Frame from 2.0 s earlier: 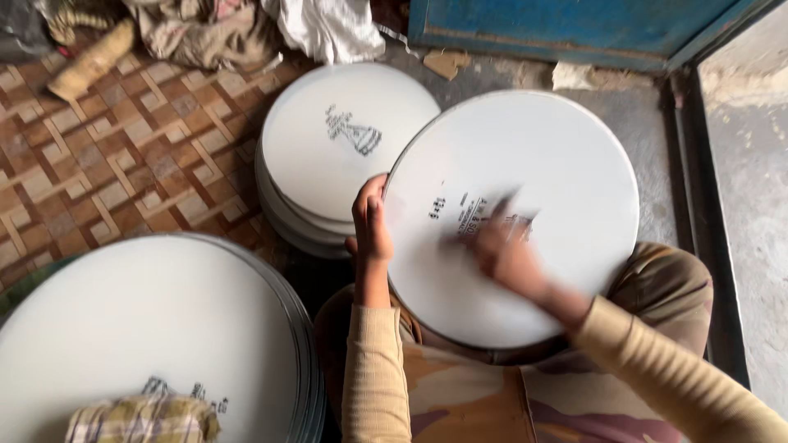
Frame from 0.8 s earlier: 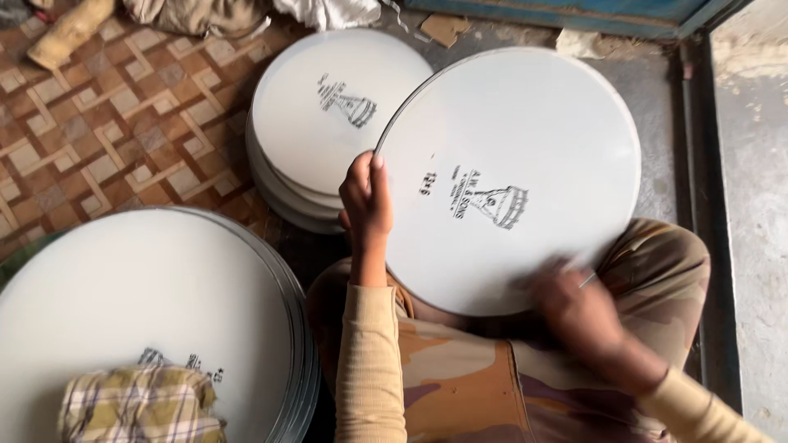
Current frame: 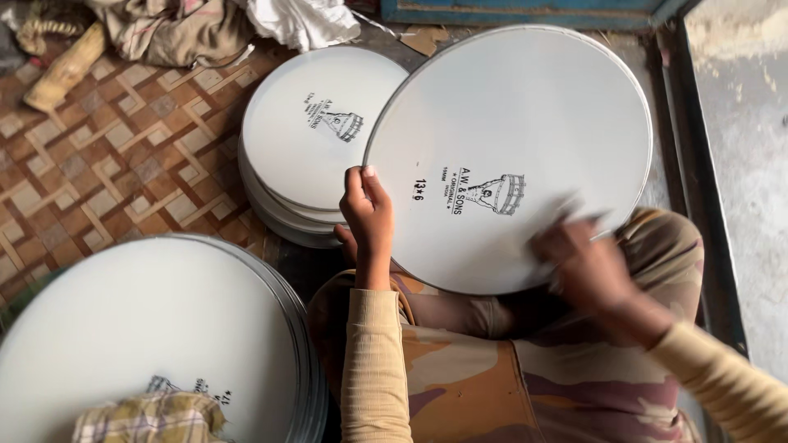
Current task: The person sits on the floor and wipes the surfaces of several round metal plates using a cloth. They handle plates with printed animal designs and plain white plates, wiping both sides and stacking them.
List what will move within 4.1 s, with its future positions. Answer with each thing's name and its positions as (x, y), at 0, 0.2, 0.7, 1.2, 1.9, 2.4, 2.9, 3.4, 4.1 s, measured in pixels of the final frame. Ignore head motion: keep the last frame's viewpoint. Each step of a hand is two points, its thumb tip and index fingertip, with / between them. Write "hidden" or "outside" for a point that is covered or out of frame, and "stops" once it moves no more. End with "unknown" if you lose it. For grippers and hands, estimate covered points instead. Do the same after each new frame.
white round drumhead plate with black logo: (507, 160) (507, 172) (502, 166) (506, 162) (509, 169) (457, 205) (242, 71) hidden hidden
white round drumhead plate with black logo: (327, 127) (327, 127) (327, 127) (327, 127) (327, 127) (327, 127) (327, 127) (327, 127) (346, 137)
small grey wiping rag: (557, 236) (637, 165) (580, 66) (393, 170) (611, 181) (604, 189) (596, 184) (603, 196) (578, 191)
left hand: (371, 166)/(374, 175) (376, 168)/(379, 177) (382, 175)/(370, 167) (329, 186)/(370, 165) (379, 162)/(383, 171) (355, 217)/(345, 202) (212, 238)/(167, 202) outside (302, 196)/(268, 202)
right hand: (562, 259)/(543, 244) (644, 172)/(638, 159) (583, 73)/(584, 61) (391, 219)/(374, 205) (614, 191)/(612, 180) (627, 179)/(630, 171) (610, 180)/(612, 166) (609, 190)/(613, 177) (586, 184)/(589, 174)

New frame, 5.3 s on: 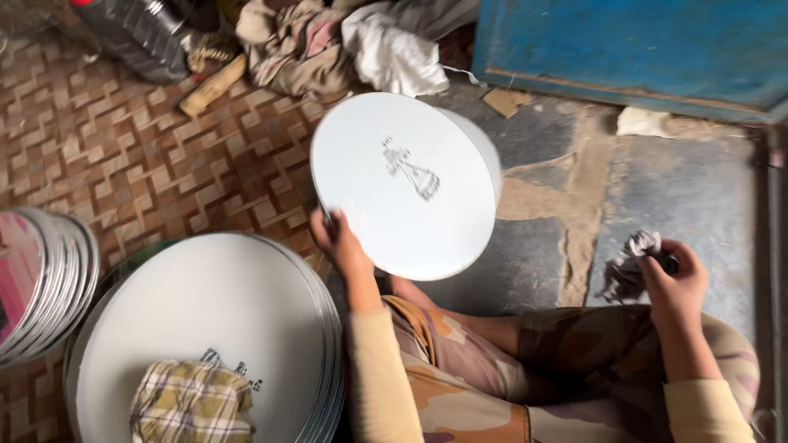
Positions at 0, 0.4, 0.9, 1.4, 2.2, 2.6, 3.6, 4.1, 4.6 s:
white round drumhead plate with black logo: (404, 186) (535, 249) (535, 247) (523, 240) (525, 238) (532, 229) (552, 239) (547, 231) (547, 230)
small grey wiping rag: (633, 262) (561, 271) (537, 303) (531, 297) (459, 270) (435, 223) (469, 273) (473, 318) (503, 286)
left hand: (335, 208)/(328, 205) (402, 212)/(403, 203) (430, 203)/(424, 198) (432, 203)/(427, 197) (410, 198)/(420, 187) (404, 212)/(424, 186) (454, 218)/(433, 205) (446, 215)/(429, 207) (446, 216)/(428, 214)
right hand: (641, 256)/(647, 247) (558, 298)/(537, 286) (493, 329)/(487, 312) (515, 322)/(491, 282) (460, 295)/(458, 275) (436, 242)/(434, 230) (488, 283)/(479, 271) (482, 329)/(469, 303) (509, 281)/(495, 264)

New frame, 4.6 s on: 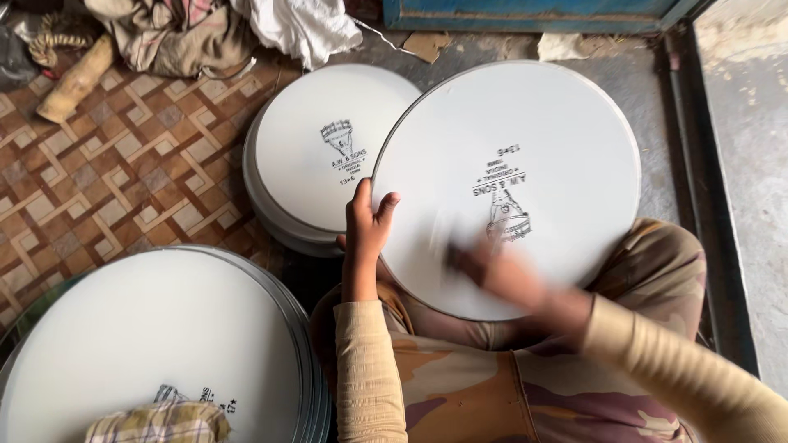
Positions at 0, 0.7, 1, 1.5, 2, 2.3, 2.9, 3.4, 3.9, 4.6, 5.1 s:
white round drumhead plate with black logo: (506, 191) (504, 193) (500, 201) (497, 196) (491, 198) (487, 198) (485, 210) (493, 200) (493, 202) (495, 195) (450, 144)
small grey wiping rag: (465, 255) (467, 301) (521, 89) (374, 142) (591, 145) (559, 246) (611, 191) (551, 243) (477, 313) (436, 302) (538, 215)
left hand: (396, 197)/(376, 199) (396, 186)/(376, 195) (403, 207)/(376, 201) (401, 206)/(373, 194) (394, 194)/(370, 201) (389, 189)/(371, 198) (396, 195)/(367, 215) (398, 195)/(368, 211) (404, 200)/(366, 214) (393, 199)/(368, 207) (415, 287)/(409, 286)
right hand: (470, 248)/(454, 235) (493, 304)/(473, 290) (517, 124)/(512, 119) (376, 164)/(367, 148) (575, 159)/(592, 140) (569, 265)/(564, 255) (614, 212)/(604, 198) (562, 260)/(543, 244) (506, 306)/(485, 288) (450, 317)/(430, 301) (546, 218)/(547, 209)

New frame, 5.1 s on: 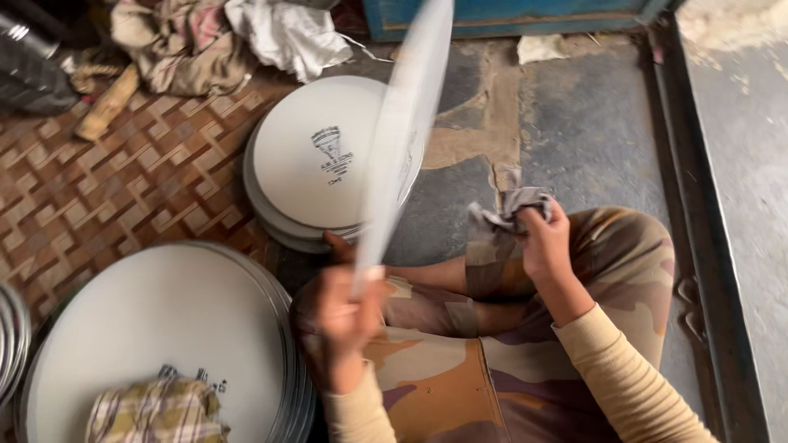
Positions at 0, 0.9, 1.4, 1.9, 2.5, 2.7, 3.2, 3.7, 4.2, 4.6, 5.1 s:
white round drumhead plate with black logo: (401, 138) (450, 215) (456, 187) (452, 183) (453, 179) (456, 181) (463, 184) stops
small grey wiping rag: (512, 207) (491, 228) (425, 220) (421, 211) (418, 220) (392, 264) (367, 204) (367, 115) (406, 273) (410, 179) (514, 89)
left hand: (371, 270)/(366, 268) (357, 201)/(333, 204) (339, 189)/(343, 196) (338, 189)/(342, 195) (337, 188)/(341, 195) (339, 187)/(342, 194) (329, 188)/(346, 196) (336, 190)/(353, 200) (364, 179)/(358, 198) (366, 180)/(356, 200) (355, 186)/(348, 209)
right hand: (521, 210)/(521, 201) (487, 251)/(479, 224) (448, 238)/(427, 210) (429, 248)/(420, 215) (439, 248)/(421, 231) (410, 286)/(401, 272) (374, 216)/(364, 204) (382, 133)/(370, 141) (426, 269)/(403, 266) (428, 199)/(414, 185) (508, 139)/(491, 135)

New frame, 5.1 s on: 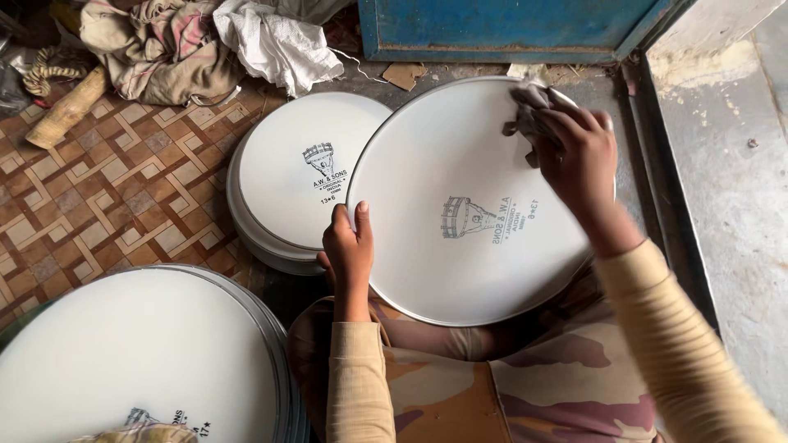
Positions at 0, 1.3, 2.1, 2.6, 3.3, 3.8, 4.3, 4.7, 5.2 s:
white round drumhead plate with black logo: (480, 201) (478, 207) (471, 209) (470, 228) (481, 220) (479, 218) (475, 199) (328, 208) (444, 281)
small grey wiping rag: (532, 113) (551, 160) (510, 287) (480, 315) (487, 187) (419, 328) (527, 223) (508, 232) (511, 250)
left hand: (364, 205)/(354, 228) (369, 210)/(353, 232) (366, 202)/(353, 223) (370, 213)/(357, 234) (380, 214)/(363, 237) (368, 218)/(358, 231) (363, 252)/(354, 246) (374, 276)/(376, 282) (483, 388)/(462, 374)
right hand: (525, 161)/(508, 156) (548, 198)/(539, 181) (533, 294)/(520, 273) (510, 327)/(493, 310) (501, 209)/(494, 200) (448, 348)/(432, 336) (539, 231)/(544, 215) (514, 231)/(515, 217) (523, 261)/(520, 238)

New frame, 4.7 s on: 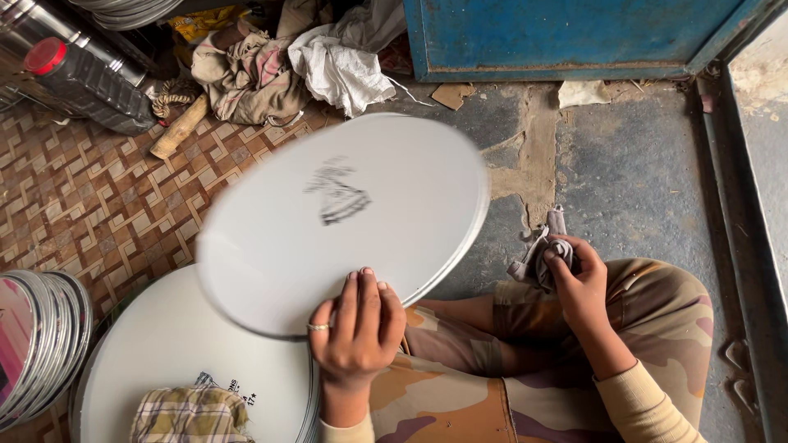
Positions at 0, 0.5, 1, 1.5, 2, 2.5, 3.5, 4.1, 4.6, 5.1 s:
white round drumhead plate with black logo: (342, 226) (467, 300) (461, 295) (471, 268) (470, 272) (477, 277) (494, 263) (488, 258) (486, 253) (483, 253)
small grey wiping rag: (544, 255) (542, 275) (476, 297) (475, 316) (465, 357) (431, 372) (466, 158) (493, 205) (552, 166) (567, 195)
left hand: (379, 290)/(381, 295) (496, 412)/(477, 395) (354, 236)/(343, 247) (374, 223)/(366, 230) (380, 223)/(366, 229) (393, 226)/(371, 231) (400, 234)/(379, 222) (376, 235)/(375, 219) (383, 228)/(376, 228) (389, 232)/(373, 226)
right hand: (550, 255)/(552, 240) (555, 287)/(551, 263) (486, 329)/(472, 302) (515, 330)/(487, 319) (500, 375)/(478, 357) (491, 325)/(473, 310) (459, 198)/(448, 183) (499, 246)/(482, 235) (557, 208)/(544, 188) (567, 232)/(558, 215)

